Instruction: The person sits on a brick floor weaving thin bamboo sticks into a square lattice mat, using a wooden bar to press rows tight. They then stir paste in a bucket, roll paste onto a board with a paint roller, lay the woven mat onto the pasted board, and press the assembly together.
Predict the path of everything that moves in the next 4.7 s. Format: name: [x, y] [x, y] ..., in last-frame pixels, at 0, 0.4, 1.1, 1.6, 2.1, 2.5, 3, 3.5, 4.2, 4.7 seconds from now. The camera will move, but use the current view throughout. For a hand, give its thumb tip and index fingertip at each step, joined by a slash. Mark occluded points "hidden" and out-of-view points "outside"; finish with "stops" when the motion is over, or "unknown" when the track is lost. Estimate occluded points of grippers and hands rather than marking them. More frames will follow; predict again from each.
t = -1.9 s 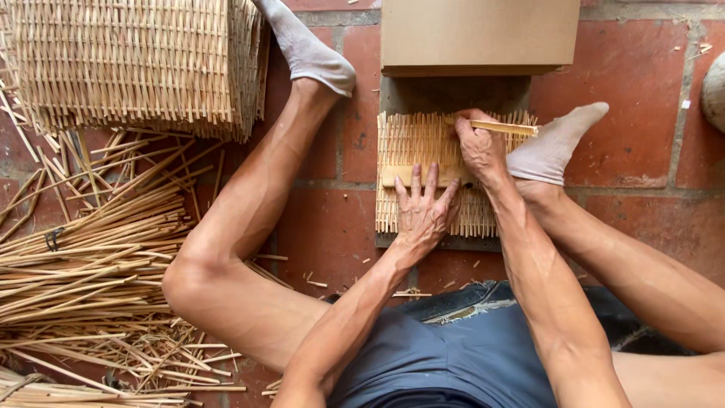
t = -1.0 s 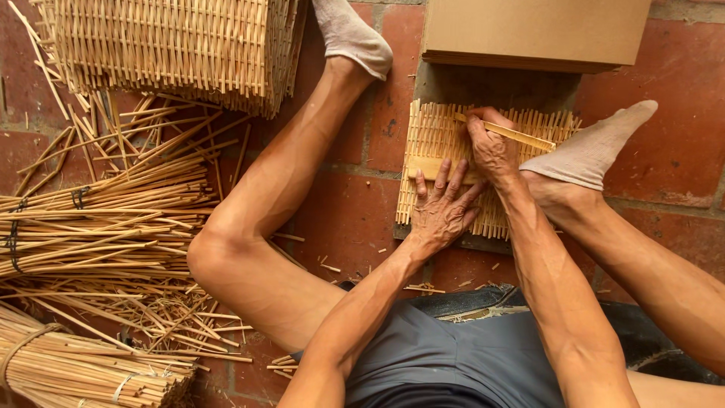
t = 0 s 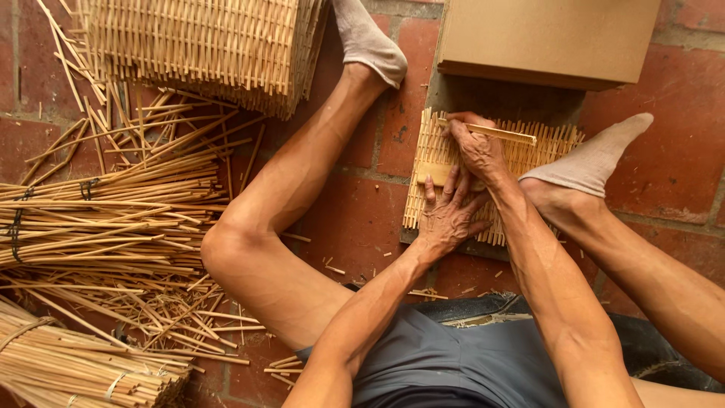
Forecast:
narrow bamboo strip tool: [489, 131] [480, 130] [659, 94] [671, 135] [671, 135] [671, 135] [671, 135] [671, 135] hidden hidden
right hand: [453, 118]/[448, 115] [444, 118]/[437, 114] [626, 74]/[619, 89] [664, 150]/[697, 165] [429, 124]/[434, 141] [444, 116]/[437, 130] [428, 121]/[447, 126] [443, 104]/[437, 103] [616, 153]/[612, 149] [556, 149]/[560, 152]

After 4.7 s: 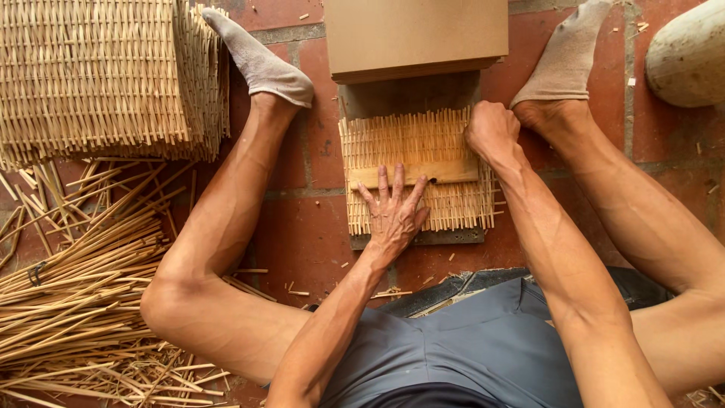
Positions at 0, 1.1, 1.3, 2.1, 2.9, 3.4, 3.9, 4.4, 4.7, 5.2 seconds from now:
left hand: [429, 213]/[424, 177] [398, 191]/[421, 170] [399, 193]/[421, 171] [410, 194]/[422, 170] [411, 191]/[412, 158] [445, 218]/[453, 201] [447, 219]/[455, 202] [443, 215]/[455, 200] [441, 212]/[455, 200] [445, 217]/[448, 188]
right hand: [475, 124]/[479, 125] [481, 211]/[479, 211] [481, 207]/[484, 217] [479, 211]/[479, 212] [482, 213]/[486, 224] [484, 214]/[484, 217] [483, 215]/[487, 217] [489, 215]/[488, 216] [487, 213]/[487, 212] [481, 216]/[482, 218]

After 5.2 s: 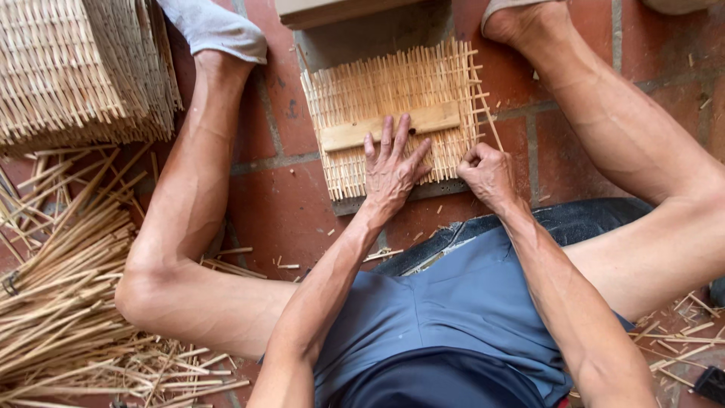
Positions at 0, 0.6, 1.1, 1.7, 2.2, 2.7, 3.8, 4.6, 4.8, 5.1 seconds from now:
woven bamboo mat: [394, 121] [394, 121] [394, 121] [394, 121] [394, 121] [394, 121] [387, 100] [385, 97] [386, 100] [393, 96]
flat wooden bar: [391, 127] [391, 127] [391, 127] [378, 149] [381, 161] [380, 159] [382, 157] [319, 191] [271, 226] [268, 224]
left hand: [429, 168]/[428, 137] [447, 153]/[440, 88] [446, 155]/[436, 97] [431, 170]/[419, 140] [429, 195]/[430, 152] [432, 183]/[440, 147] [412, 159]/[432, 128] [397, 153]/[399, 147] [317, 138]/[312, 140] [317, 150]/[295, 134]
right hand: [465, 163]/[466, 165] [462, 159]/[464, 162] [463, 169]/[462, 171] [461, 164]/[461, 162] [459, 163]/[461, 164] [456, 166]/[458, 163] [445, 130]/[435, 132] [509, 120]/[513, 109] [434, 133]/[433, 128] [424, 120]/[422, 110]

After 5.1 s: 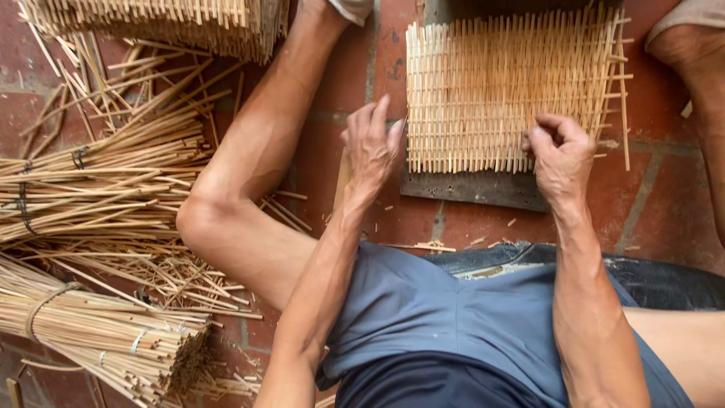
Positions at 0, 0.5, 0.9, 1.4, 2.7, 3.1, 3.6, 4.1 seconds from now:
woven bamboo mat: [510, 93] [517, 95] [517, 95] [523, 95] [506, 97] [520, 112] [491, 136] [500, 138]
left hand: [402, 127]/[386, 102] [412, 127]/[405, 104] [417, 137]/[410, 126] [430, 144]/[426, 145] [410, 117]/[408, 110] [397, 129]/[399, 121] [405, 147]/[405, 133] [418, 141]/[414, 107]
right hand: [533, 130]/[534, 118] [541, 137]/[540, 129] [483, 160]/[479, 156] [439, 161]/[445, 162] [633, 84]/[647, 63] [639, 139]/[638, 126] [616, 167]/[601, 154] [476, 143]/[494, 102]

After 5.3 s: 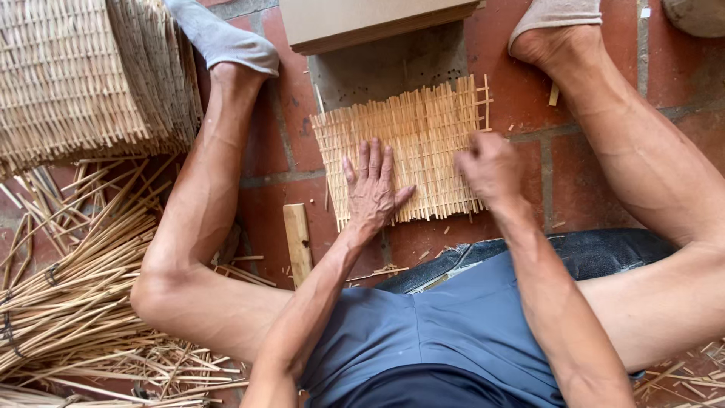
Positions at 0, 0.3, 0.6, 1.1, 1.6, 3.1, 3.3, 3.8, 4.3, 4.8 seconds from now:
left hand: [416, 188]/[387, 147] [349, 169]/[330, 144] [317, 174]/[300, 154] [241, 79]/[229, 63] [359, 145]/[353, 128] [342, 186]/[340, 172] [280, 63]/[273, 53] [223, 121]/[196, 115] [247, 114]/[212, 87] [263, 64]/[199, 32]
right hand: [468, 152]/[471, 153] [468, 153]/[468, 140] [671, 101]/[676, 90] outside outside outside outside outside outside outside

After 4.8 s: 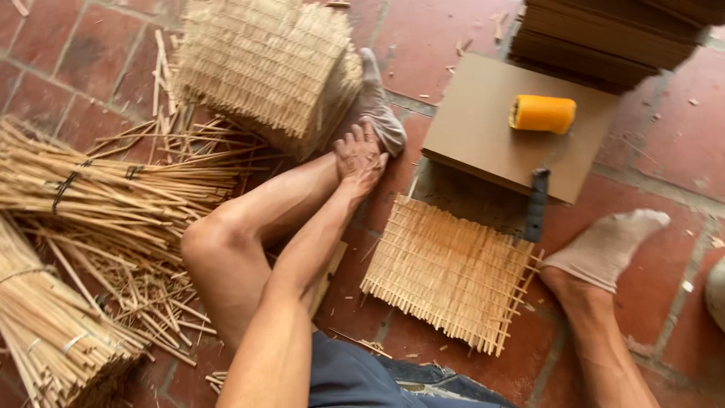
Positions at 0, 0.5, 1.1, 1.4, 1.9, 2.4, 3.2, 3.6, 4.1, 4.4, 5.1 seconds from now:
left hand: [388, 154]/[365, 114] [386, 153]/[367, 114] [383, 158]/[366, 122] [384, 158]/[367, 122] [378, 161]/[363, 128] [363, 165]/[345, 140] [364, 157]/[347, 135] stops
right hand: [617, 219]/[604, 200] [612, 221]/[585, 189] [663, 226]/[635, 193] [667, 229]/[645, 200] [642, 243]/[627, 215] outside outside outside outside outside outside

